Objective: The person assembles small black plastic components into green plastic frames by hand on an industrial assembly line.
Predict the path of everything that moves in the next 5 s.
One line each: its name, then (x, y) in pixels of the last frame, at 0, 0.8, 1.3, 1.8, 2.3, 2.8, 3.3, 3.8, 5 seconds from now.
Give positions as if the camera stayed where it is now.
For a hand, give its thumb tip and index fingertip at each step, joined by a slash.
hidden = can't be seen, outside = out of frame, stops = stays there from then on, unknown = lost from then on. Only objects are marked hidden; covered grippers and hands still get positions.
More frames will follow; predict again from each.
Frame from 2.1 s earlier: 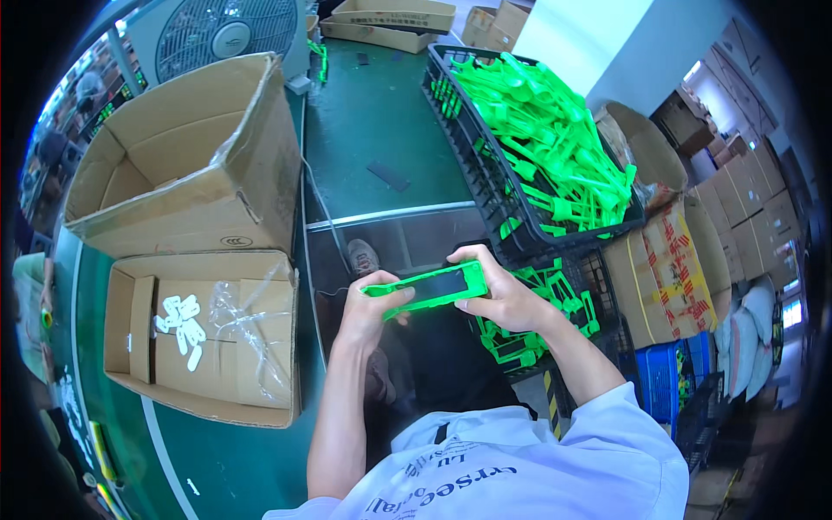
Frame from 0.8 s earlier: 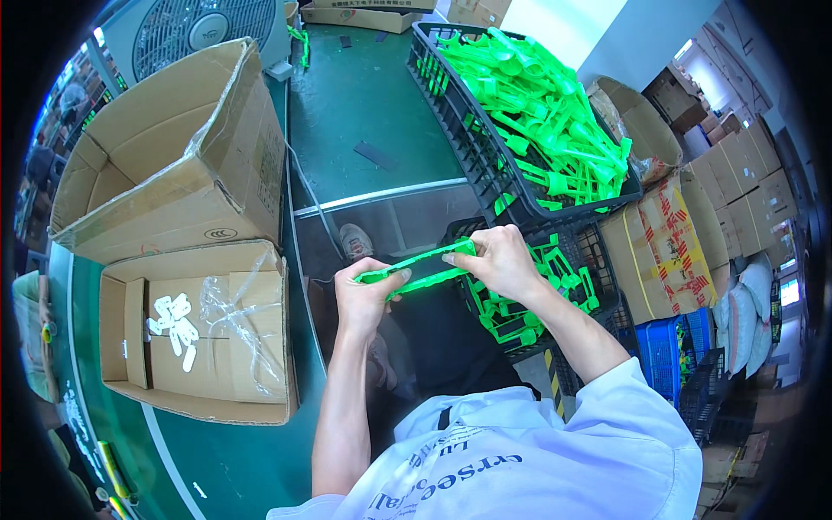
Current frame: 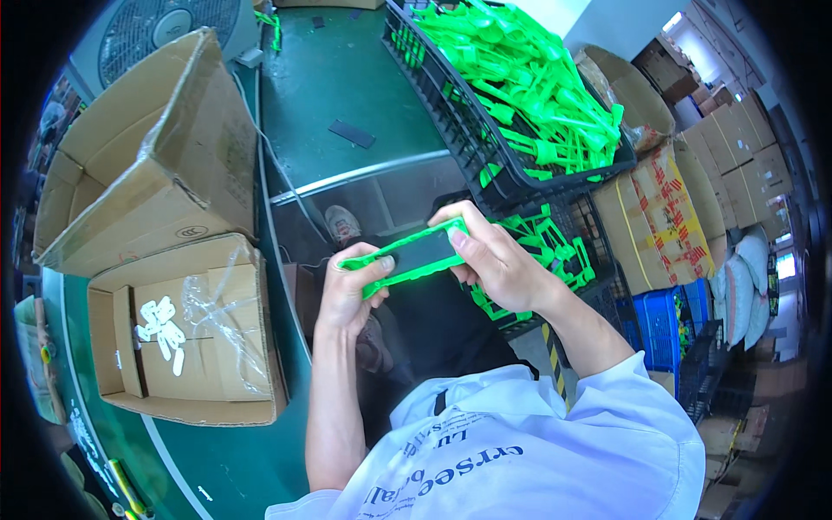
green plastic frame: hidden hidden (555, 146) (585, 126) (388, 223) (377, 222) (370, 239) (380, 237) (384, 219)
flat black rectangular insert: (352, 134) (352, 134) (352, 134) (352, 134) (352, 134) (361, 129) (367, 196) (367, 215) (390, 216)
left hand: (391, 260)/(384, 260) (418, 272)/(398, 238) (406, 258)/(398, 241) (403, 254)/(397, 239) (345, 234)/(369, 229) (369, 245)/(362, 220) (362, 231)/(368, 230) (365, 227)/(377, 235) (368, 235)/(372, 229)
right hand: (450, 234)/(443, 232) (556, 151)/(571, 142) (565, 165)/(568, 140) (575, 114)/(577, 98) (370, 275)/(366, 253) (365, 149)/(381, 135) (371, 187)/(374, 181) (382, 196)/(383, 169) (405, 200)/(414, 190)

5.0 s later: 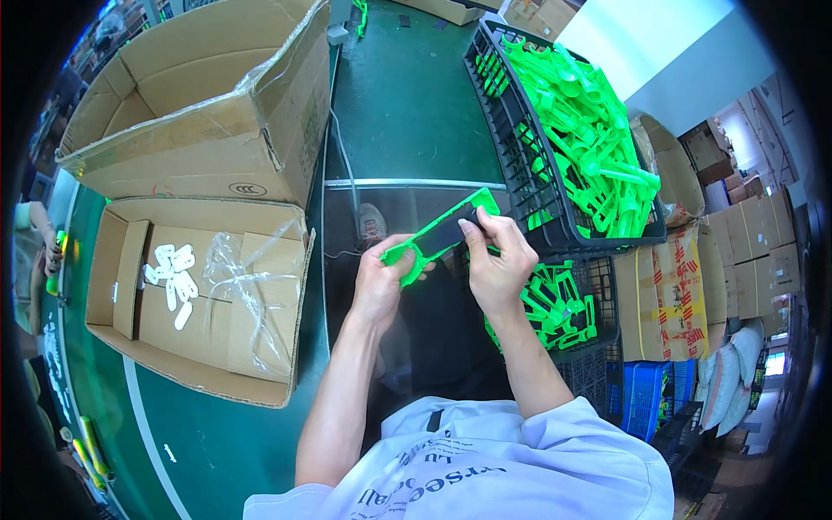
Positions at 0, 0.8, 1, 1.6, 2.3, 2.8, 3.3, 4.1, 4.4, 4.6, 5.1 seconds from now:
green plastic frame: (439, 235) (441, 240) (439, 238) (432, 236) (449, 259) (445, 262) (443, 262) (454, 272) hidden hidden hidden
flat black rectangular insert: (445, 234) (447, 248) (445, 246) (434, 235) (451, 259) (452, 261) (448, 262) (462, 269) hidden hidden hidden
left hand: (418, 246)/(422, 241) (417, 249)/(424, 244) (416, 249)/(423, 240) (411, 249)/(417, 243) (428, 266)/(428, 261) (433, 267)/(425, 267) (429, 264)/(421, 264) (443, 276)/(438, 273) (445, 266)/(430, 240) (450, 275)/(441, 252) (445, 298)/(433, 269)
right hand: (467, 224)/(478, 217) (457, 247)/(467, 244) (460, 244)/(469, 241) (459, 230)/(468, 229) (480, 247)/(502, 239) (476, 258)/(505, 253) (482, 257)/(504, 257) (479, 273)/(487, 249) (563, 242)/(569, 238) (592, 190)/(596, 202) (560, 200)/(566, 208)

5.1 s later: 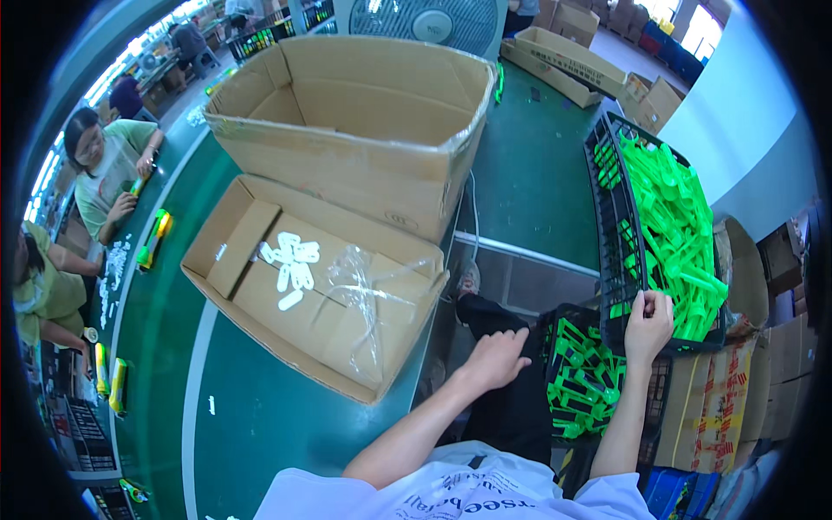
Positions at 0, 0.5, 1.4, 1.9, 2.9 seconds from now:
left hand: (524, 359)/(522, 332) (521, 357)/(525, 331) (506, 362)/(506, 347) (507, 381)/(508, 363) (515, 382)/(520, 363)
right hand: (642, 295)/(645, 304) (634, 301)/(645, 294) (690, 449)/(677, 440) unknown

